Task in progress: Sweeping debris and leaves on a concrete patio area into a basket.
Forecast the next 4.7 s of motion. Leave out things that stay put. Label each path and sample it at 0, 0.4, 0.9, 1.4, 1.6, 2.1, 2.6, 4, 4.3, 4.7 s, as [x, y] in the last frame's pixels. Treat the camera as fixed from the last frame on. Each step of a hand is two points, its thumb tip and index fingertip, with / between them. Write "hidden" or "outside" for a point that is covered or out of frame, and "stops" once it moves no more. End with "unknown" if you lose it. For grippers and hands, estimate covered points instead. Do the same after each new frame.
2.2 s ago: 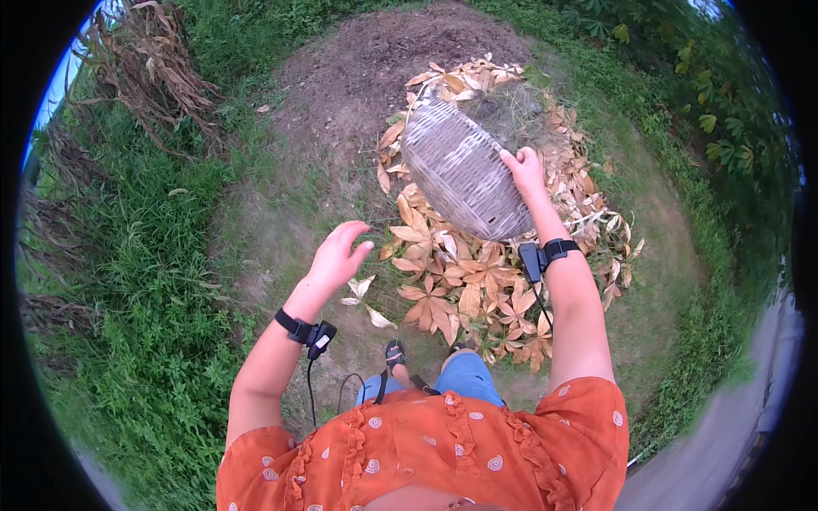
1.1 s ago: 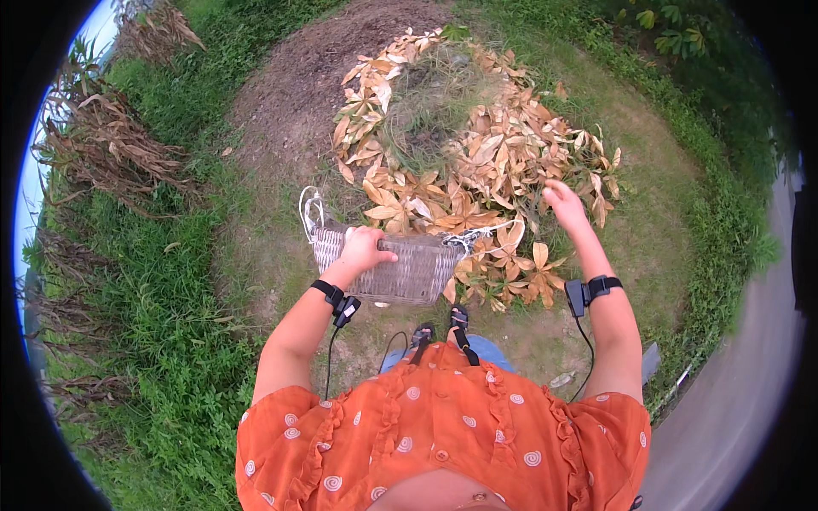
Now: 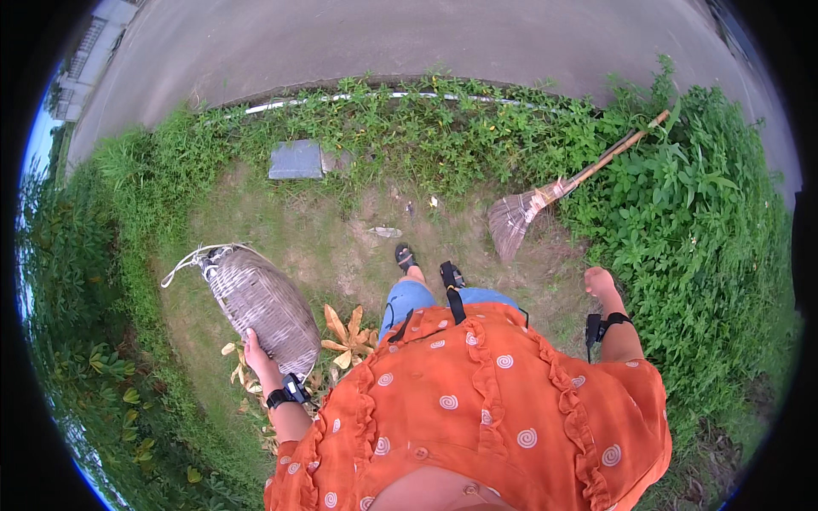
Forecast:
woven wicker basket: [262, 307] [336, 127] outside outside outside outside outside stops
bamboo-handled straw broom: [562, 188] [562, 188] [562, 188] [562, 188] [562, 188] [617, 175] [610, 177] [689, 105] [704, 85] [695, 21]
left hand: [249, 328]/[256, 328] [320, 139]/[302, 132] outside outside outside outside outside outside unknown
right hand: [587, 275]/[584, 276] [564, 325]/[560, 320] [596, 197]/[596, 198] [647, 92]/[646, 100] [640, 102]/[642, 109] [649, 122]/[653, 133] [635, 121]/[645, 131] [697, 32]/[696, 36] [701, 21]/[702, 24] unknown

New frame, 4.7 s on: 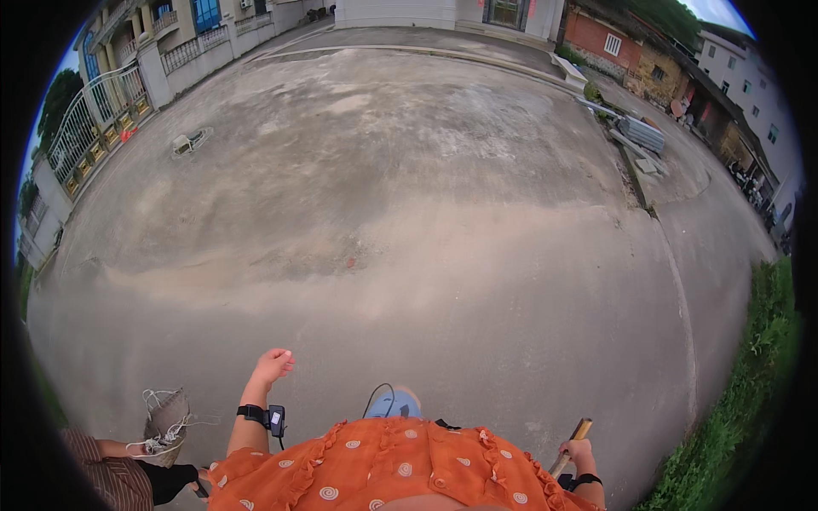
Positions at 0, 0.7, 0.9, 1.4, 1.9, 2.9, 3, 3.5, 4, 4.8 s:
bamboo-handled straw broom: [567, 452] [562, 216] [533, 151] [486, 84] [453, 63] [402, 30] [397, 29] [384, 26] [372, 22] [356, 19]
left hand: [280, 354]/[282, 358] [370, 145]/[369, 150] [345, 143]/[342, 150] [377, 76]/[375, 79] [344, 72]/[343, 75] [338, 45]/[337, 48] [334, 47]/[333, 50] [341, 33]/[341, 35] [321, 39]/[321, 41] [316, 32]/[316, 34]
right hand: [564, 445]/[568, 447] [553, 143]/[558, 142] [533, 94]/[536, 95] [482, 48]/[485, 49] [449, 34]/[451, 36] [407, 13]/[408, 13] [402, 12]/[402, 12] [385, 11]/[386, 12] [369, 12]/[370, 12] [353, 9]/[354, 9]

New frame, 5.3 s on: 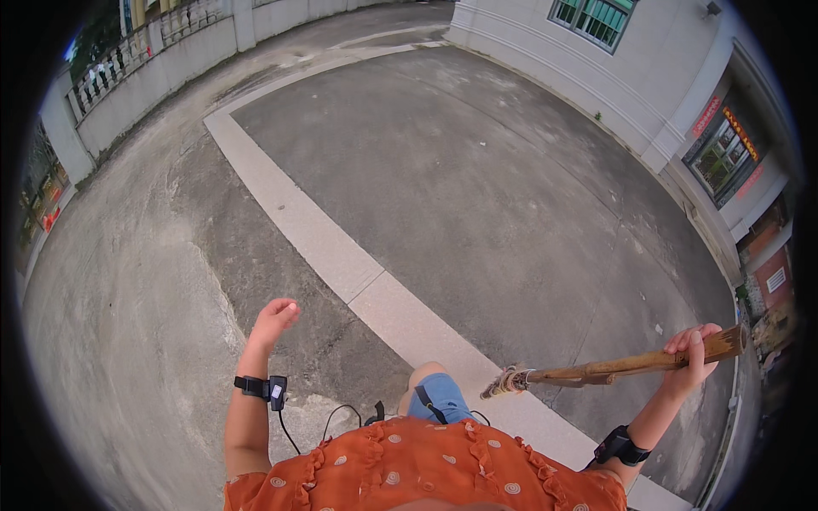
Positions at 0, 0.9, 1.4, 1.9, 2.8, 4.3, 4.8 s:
bamboo-handled straw broom: [601, 369] [469, 18] [438, 25] [445, 16] [449, 9] [484, 15] [480, 15]
clump of dry grass: hidden hidden [425, 41] [425, 41] [425, 41] [483, 16] [513, 71]
left hand: [305, 300]/[307, 297] [423, 70]/[418, 64] [429, 45]/[425, 39] [442, 29]/[441, 27] [446, 19]/[445, 17] [488, 21]/[488, 20] [478, 20]/[478, 19]
right hand: [697, 334]/[701, 336] [490, 12]/[492, 11] [444, 10]/[446, 9] [457, 7]/[457, 6] [459, 3]/[459, 2] [486, 5]/[488, 5] [486, 13]/[487, 13]

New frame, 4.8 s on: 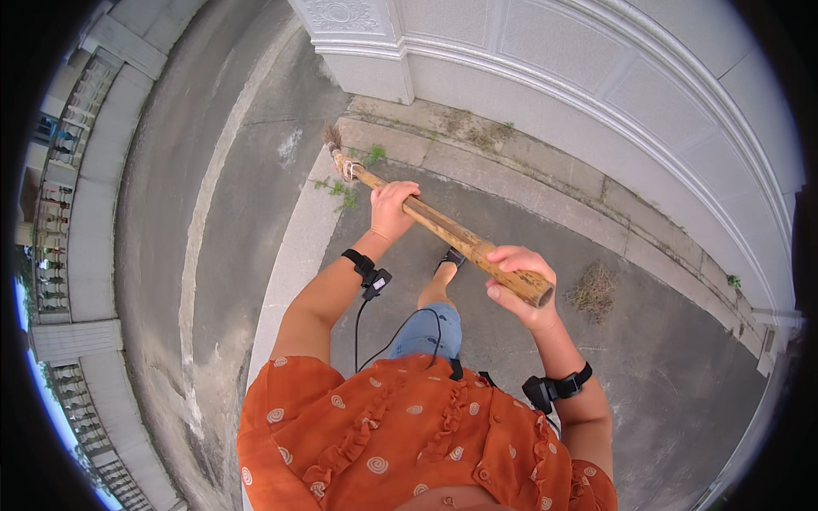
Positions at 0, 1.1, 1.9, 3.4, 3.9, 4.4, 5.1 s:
bamboo-handled straw broom: [422, 212] [699, 353] [718, 412] [712, 452] [726, 456] [744, 356] [740, 422]
clump of dry grass: [593, 291] [593, 291] [734, 371] [695, 386] [695, 386] [695, 386] [748, 398]
left hand: [416, 203]/[416, 193] [678, 368]/[683, 369] [700, 414]/[704, 413] [698, 450]/[701, 447] [718, 459]/[719, 458] [726, 346]/[729, 344] [729, 426]/[730, 427]
right hand: [491, 295]/[504, 271] [709, 429]/[715, 429] [718, 461]/[725, 458] [717, 477]/[722, 470] unknown

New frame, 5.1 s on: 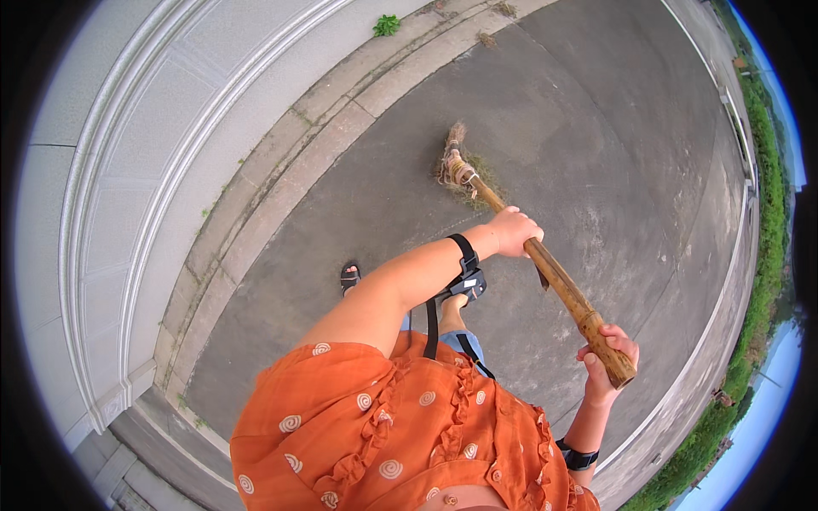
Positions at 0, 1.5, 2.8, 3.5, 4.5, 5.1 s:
bamboo-handled straw broom: [527, 240] [675, 142] [592, 2] [663, 68] [713, 114] [666, 85]
clump of dry grass: [473, 179] [593, 180] stops
left hand: [526, 248]/[531, 245] [662, 166]/[665, 163] [573, 13]/[575, 13] [641, 82]/[645, 85] [739, 113]/[747, 136] [687, 56]/[691, 63]
right hand: [587, 356]/[613, 342] [730, 188]/[737, 182] [622, 14]/[629, 17] [711, 86]/[716, 98] [704, 124]/[714, 135] [642, 92]/[645, 100]

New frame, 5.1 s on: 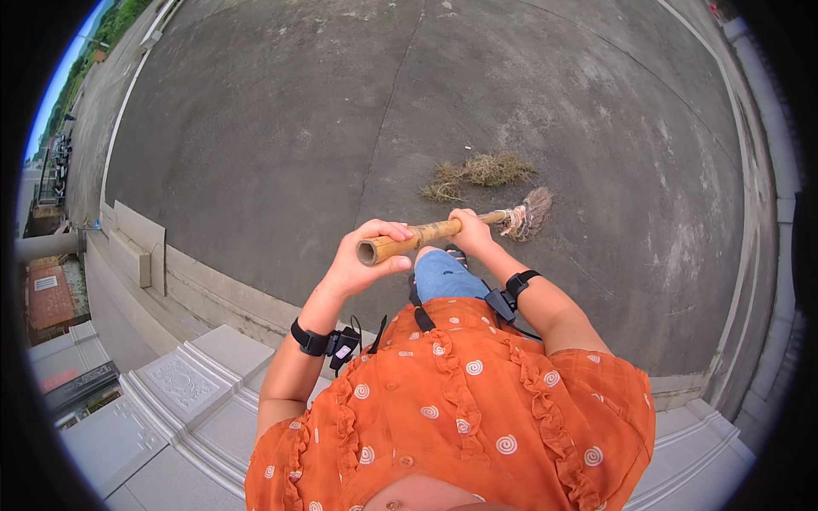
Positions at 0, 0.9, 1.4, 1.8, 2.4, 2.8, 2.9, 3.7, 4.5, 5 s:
bamboo-handled straw broom: [450, 227] [326, 54] [340, 8] outside outside outside outside outside outside outside
clump of dry grass: [496, 169] [496, 169] [496, 169] outside outside outside outside outside outside outside
left hand: [398, 256]/[391, 229] [238, 33]/[253, 19] outside outside outside outside outside outside outside unknown
right hand: [437, 223]/[443, 211] [350, 102]/[359, 91] [351, 44]/[357, 40] outside outside outside outside outside outside outside

